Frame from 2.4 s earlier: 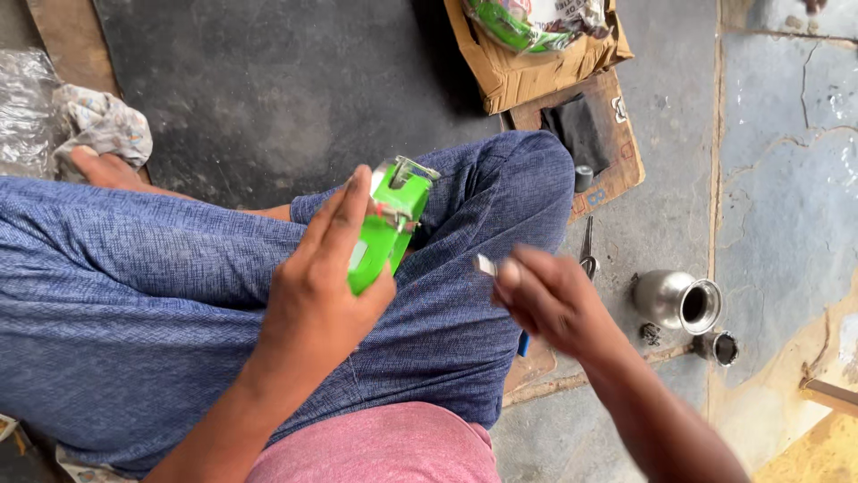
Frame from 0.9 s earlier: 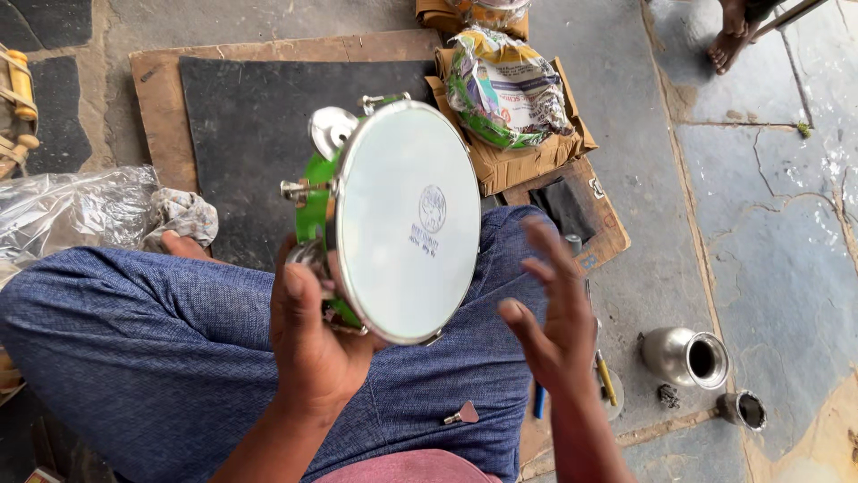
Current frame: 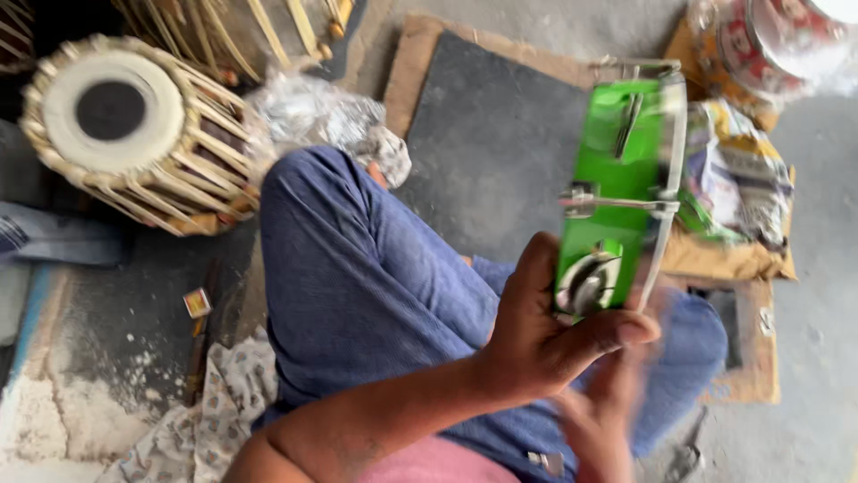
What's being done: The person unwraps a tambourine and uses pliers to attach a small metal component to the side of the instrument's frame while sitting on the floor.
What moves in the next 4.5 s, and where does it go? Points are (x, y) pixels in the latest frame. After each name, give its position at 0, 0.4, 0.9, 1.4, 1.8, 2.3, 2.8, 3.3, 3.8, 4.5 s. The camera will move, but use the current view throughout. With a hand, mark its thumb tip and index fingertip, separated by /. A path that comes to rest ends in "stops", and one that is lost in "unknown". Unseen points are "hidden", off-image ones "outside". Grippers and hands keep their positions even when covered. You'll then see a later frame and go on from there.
small green tambourine: (617, 201) (611, 179) (615, 243) (630, 258) (824, 388) outside (655, 468) (675, 458) (739, 453) (659, 384)
clear plastic bag: (311, 118) (311, 118) (311, 118) (408, 122) (574, 255) (582, 312) (631, 296) (657, 293) (698, 298) (613, 242)
left hand: (641, 333)/(588, 289) (580, 270)/(554, 253) (369, 118)/(382, 111) (441, 87)/(425, 69) (605, 358)/(642, 321) (626, 384)/(663, 375) (695, 364)/(742, 373) (751, 395)/(747, 379) (755, 415)/(811, 423) (622, 362)/(646, 322)
right hand: (788, 445)/(801, 318) (705, 301)/(671, 249) (677, 267)/(644, 243) (700, 294)/(667, 262) outside outside outside outside/(759, 479) (704, 472)/(778, 406) (694, 412)/(754, 359)

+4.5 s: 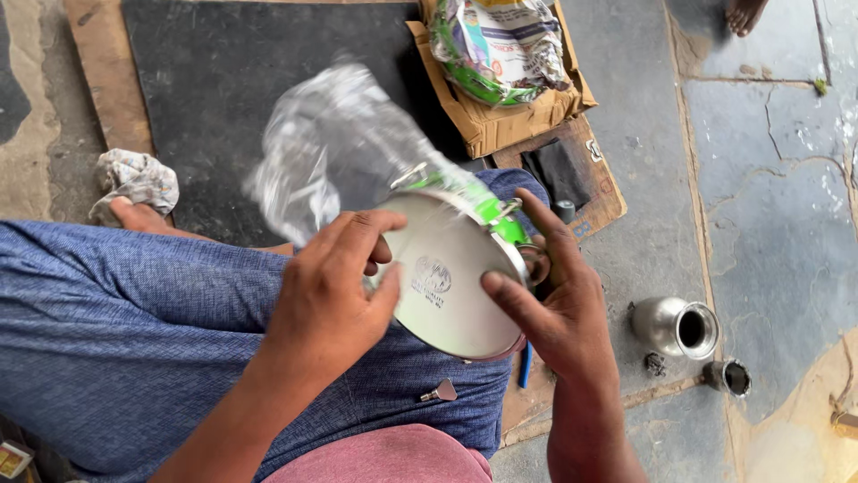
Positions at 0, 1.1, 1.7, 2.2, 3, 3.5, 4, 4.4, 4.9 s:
small green tambourine: (449, 272) (409, 248) (410, 232) (380, 238) (336, 246) (368, 285) (332, 310) (372, 286) (364, 286)
clear plastic bag: (342, 154) (345, 232) (387, 231) (359, 226) (356, 241) (349, 283) (297, 299) (344, 270) (315, 288)
left hand: (404, 274)/(400, 225) (405, 371)/(403, 367) (427, 371)/(415, 365) (441, 251)/(427, 236) (459, 306)/(454, 300) (413, 278)/(378, 232) (390, 274)/(372, 286) (419, 312)/(377, 273) (411, 299)/(374, 266)
right hand: (480, 283)/(521, 195) (494, 254)/(476, 243) (485, 250)/(475, 233) (418, 296)/(461, 245) (392, 281)/(383, 229) (435, 268)/(424, 218) (381, 337)/(392, 273) (404, 330)/(396, 243) (407, 325)/(396, 262)

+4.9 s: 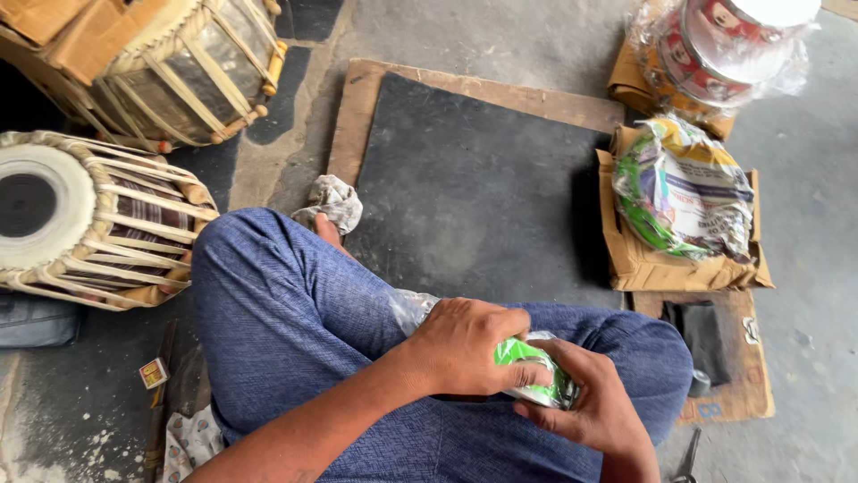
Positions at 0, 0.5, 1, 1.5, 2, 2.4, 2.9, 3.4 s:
small green tambourine: (516, 362) (505, 196) (534, 209) (541, 216) (541, 216) (541, 216) hidden hidden
clear plastic bag: (503, 352) (568, 170) (557, 195) (581, 239) stops
large green tambourine in plastic wrap: (680, 197) (680, 197) (674, 193) (571, 206) (435, 178) (378, 144) (349, 114) (382, 121)
colourful printed paper sheet: (690, 188) (690, 188) (690, 188) (596, 199) (658, 171) (587, 166) (524, 217) (523, 205)
left hand: (541, 390)/(510, 345) (457, 191)/(442, 176) (491, 189)/(484, 198) (523, 190)/(524, 194) (401, 184)/(388, 159) (332, 167)/(317, 142) (303, 156)/(287, 123) (328, 168)/(308, 139)
right hand: (520, 412)/(527, 348) (684, 247)/(703, 232) (645, 221)/(654, 222) (590, 267)/(593, 257) (679, 258)/(681, 254) (632, 257)/(640, 234) (602, 218)/(620, 210) (493, 251)/(519, 204)

